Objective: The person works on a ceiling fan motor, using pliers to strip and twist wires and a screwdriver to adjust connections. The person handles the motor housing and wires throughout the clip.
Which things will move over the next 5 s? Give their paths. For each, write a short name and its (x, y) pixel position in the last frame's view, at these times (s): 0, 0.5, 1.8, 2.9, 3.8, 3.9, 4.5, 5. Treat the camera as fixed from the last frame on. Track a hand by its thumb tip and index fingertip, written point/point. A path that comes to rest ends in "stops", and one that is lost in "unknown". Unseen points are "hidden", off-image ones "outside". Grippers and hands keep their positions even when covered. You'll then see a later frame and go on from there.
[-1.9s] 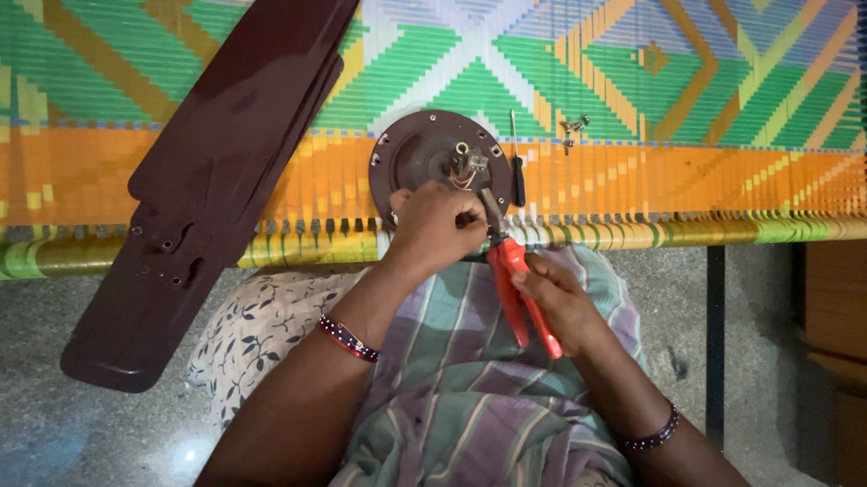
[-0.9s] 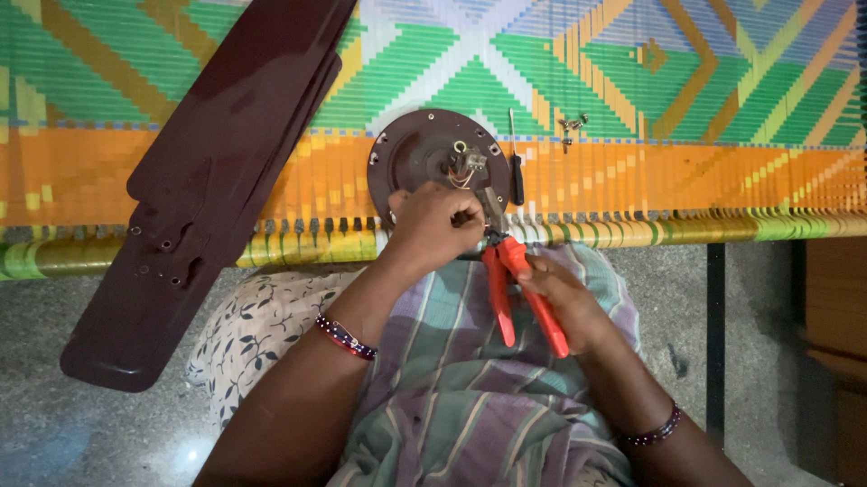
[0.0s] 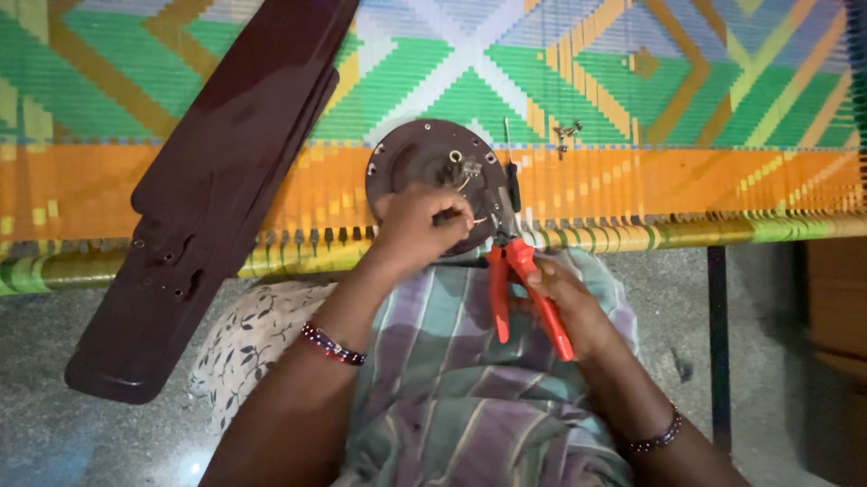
red-handled pliers: (518, 271) (581, 236) (574, 194) stops
thin fan motor wires: (463, 188) (467, 185) (465, 187) (473, 203) (473, 213) (473, 215) (476, 215) (470, 199)
left hand: (468, 223)/(470, 219) (466, 215)/(464, 215) (453, 195)/(459, 199) (470, 205)/(471, 203) (465, 212)/(468, 217) (466, 214)/(466, 216) (471, 215)/(469, 211) (478, 219)/(468, 214)
right hand: (535, 275)/(505, 257) (585, 246)/(574, 235) (511, 213)/(509, 206) (497, 198)/(487, 201) (488, 215)/(480, 214) (487, 216)/(479, 215) (485, 220)/(481, 218) (493, 216)/(493, 212)

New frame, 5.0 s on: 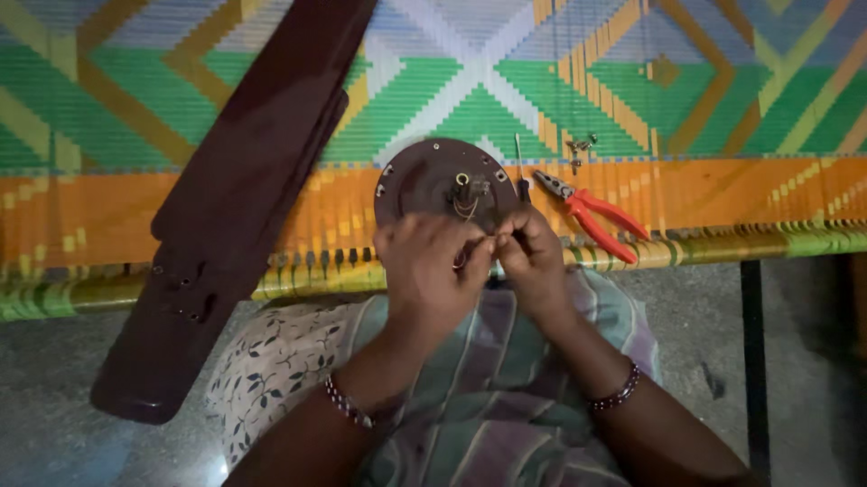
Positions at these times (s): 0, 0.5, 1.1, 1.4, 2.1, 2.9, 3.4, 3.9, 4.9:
thin fan motor wires: (477, 223) (438, 248) (441, 263) (439, 264) (438, 266) (437, 268) (435, 266) (438, 266) (446, 252)
left hand: (483, 246)/(473, 241) (430, 288)/(440, 290) (437, 298)/(440, 296) (433, 296)/(430, 288) (439, 308)/(434, 306) (440, 315)/(436, 315) (442, 315)/(439, 314) (440, 310)/(437, 305) (449, 323)/(442, 314)
right hand: (502, 238)/(503, 234) (444, 292)/(452, 280) (450, 302)/(450, 293) (449, 297)/(450, 287) (447, 309)/(450, 299) (444, 317)/(446, 301) (453, 305)/(451, 301) (456, 310)/(455, 297) (462, 297)/(457, 290)

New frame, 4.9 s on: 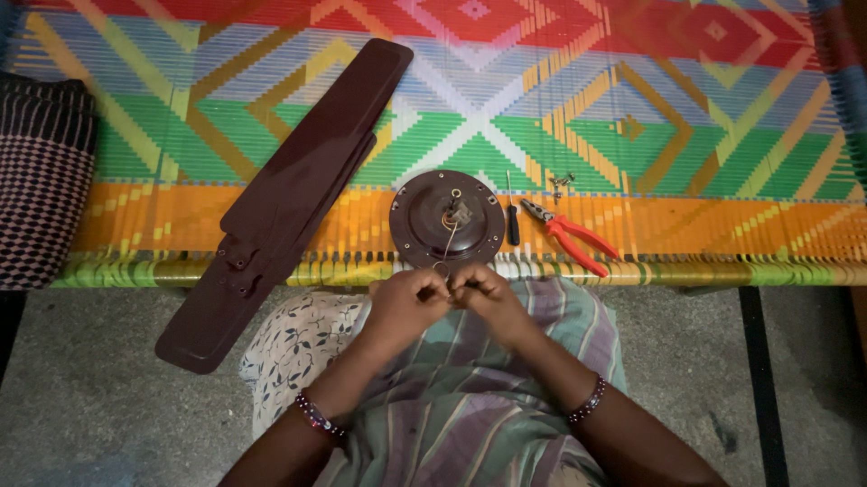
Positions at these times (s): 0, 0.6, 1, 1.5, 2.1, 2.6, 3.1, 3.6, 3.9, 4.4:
left hand: (446, 301)/(441, 295) (440, 297)/(445, 299) (453, 292)/(456, 268) (452, 281)/(444, 277) (453, 282)/(446, 277) (447, 284)/(443, 281) (450, 285)/(448, 276) (448, 285)/(450, 282) (447, 283)/(446, 283) (448, 278)/(447, 276)
right hand: (461, 293)/(457, 286) (453, 295)/(453, 287) (461, 290)/(462, 280) (469, 278)/(473, 268) (466, 280)/(471, 272) (490, 266)/(488, 254) (473, 280)/(471, 270) (474, 285)/(478, 276) (550, 235)/(549, 229) (554, 252)/(560, 229)

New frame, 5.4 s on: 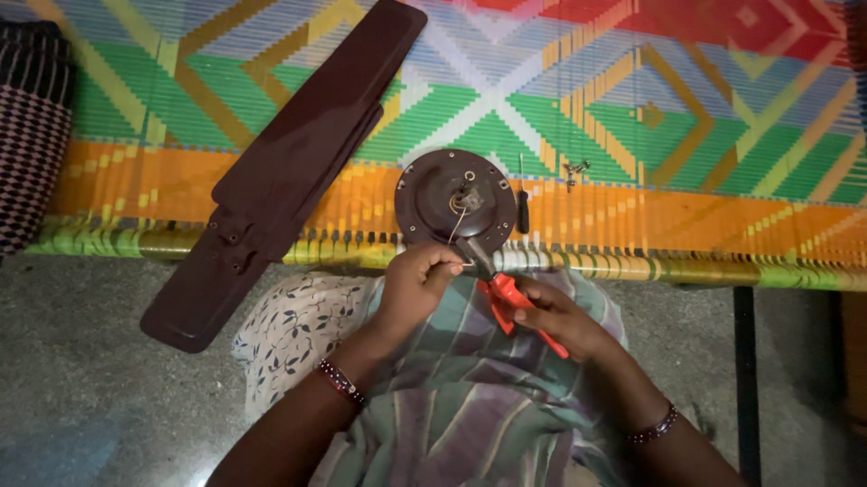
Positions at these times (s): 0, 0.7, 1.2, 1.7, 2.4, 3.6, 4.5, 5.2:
red-handled pliers: (507, 292) (505, 291) (503, 290) (501, 289) (497, 289) (512, 278) (594, 226) (574, 229)
thin fan motor wires: (452, 234) (452, 233) (453, 233) (450, 231) (449, 227) (450, 230) (453, 233) (454, 208)
left hand: (457, 265)/(457, 263) (462, 269)/(457, 268) (462, 269)/(459, 274) (462, 266)/(459, 266) (461, 264)/(457, 266) (460, 268)/(461, 269) (446, 264)/(448, 256) (445, 240)/(458, 231)
right hand: (515, 316)/(487, 289) (514, 313)/(495, 296) (515, 313)/(491, 291) (512, 312)/(493, 300) (508, 310)/(489, 298) (513, 298)/(503, 286) (599, 218)/(593, 229) (563, 247)/(580, 241)

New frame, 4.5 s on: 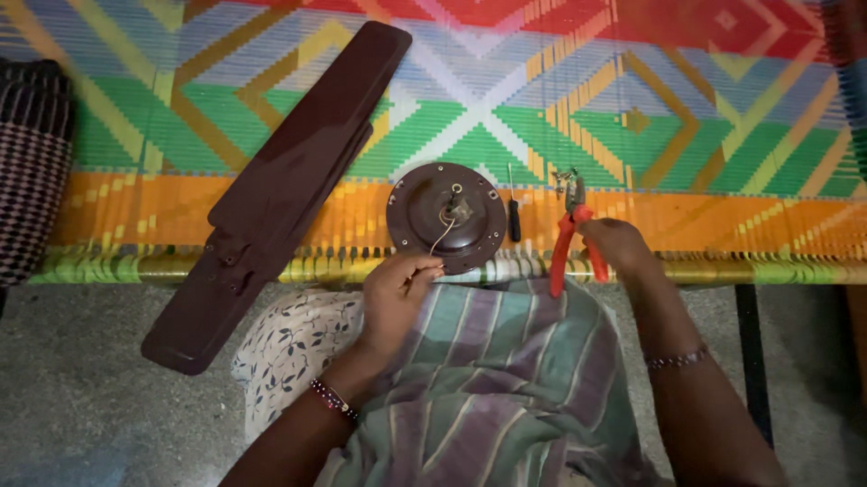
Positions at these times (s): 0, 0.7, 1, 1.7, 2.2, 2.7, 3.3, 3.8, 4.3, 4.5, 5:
red-handled pliers: (576, 227) (559, 234) (556, 227) (579, 247) (498, 290) (488, 271) (490, 265) stops
thin fan motor wires: (439, 239) (440, 215) (442, 217) (453, 217) (461, 205) (468, 200) stops
small white cylindrical capacitor: hidden (402, 210) (403, 204) (394, 197) (392, 190) (401, 192) stops
left hand: (434, 269)/(435, 261) (433, 247)/(444, 237) (433, 251)/(444, 243) (437, 227)/(444, 225) (449, 218)/(459, 219) (456, 219)/(466, 210) stops
right hand: (582, 221)/(578, 232) (551, 251)/(567, 244) (539, 250)/(559, 239) (583, 257)/(596, 265) (503, 281)/(486, 286) (493, 270)/(482, 276) (491, 263)/(485, 275) (494, 261)/(487, 268) (493, 260)/(485, 266) (493, 259)/(484, 260) (492, 261)/(485, 268)

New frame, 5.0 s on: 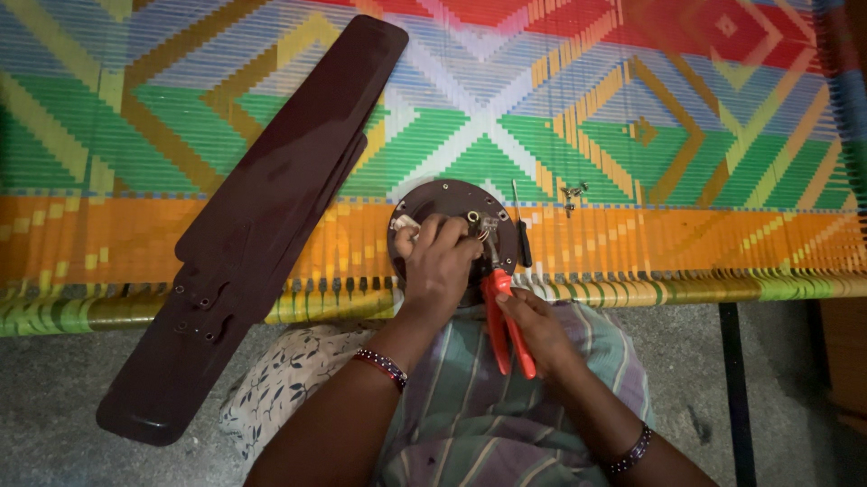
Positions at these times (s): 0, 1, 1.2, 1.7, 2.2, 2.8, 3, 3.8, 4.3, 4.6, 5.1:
red-handled pliers: (501, 295) (501, 296) (501, 297) (501, 296) (502, 295) (502, 296) (502, 297) (605, 276) (610, 270) (599, 286) (503, 305)
right hand: (503, 296)/(493, 300) (506, 294)/(493, 296) (503, 293)/(493, 296) (507, 296)/(494, 300) (504, 293)/(494, 300) (506, 294)/(492, 297) (505, 296)/(495, 301) (600, 284)/(608, 279) (604, 273)/(614, 268) (608, 291)/(586, 291) (512, 303)/(494, 306)

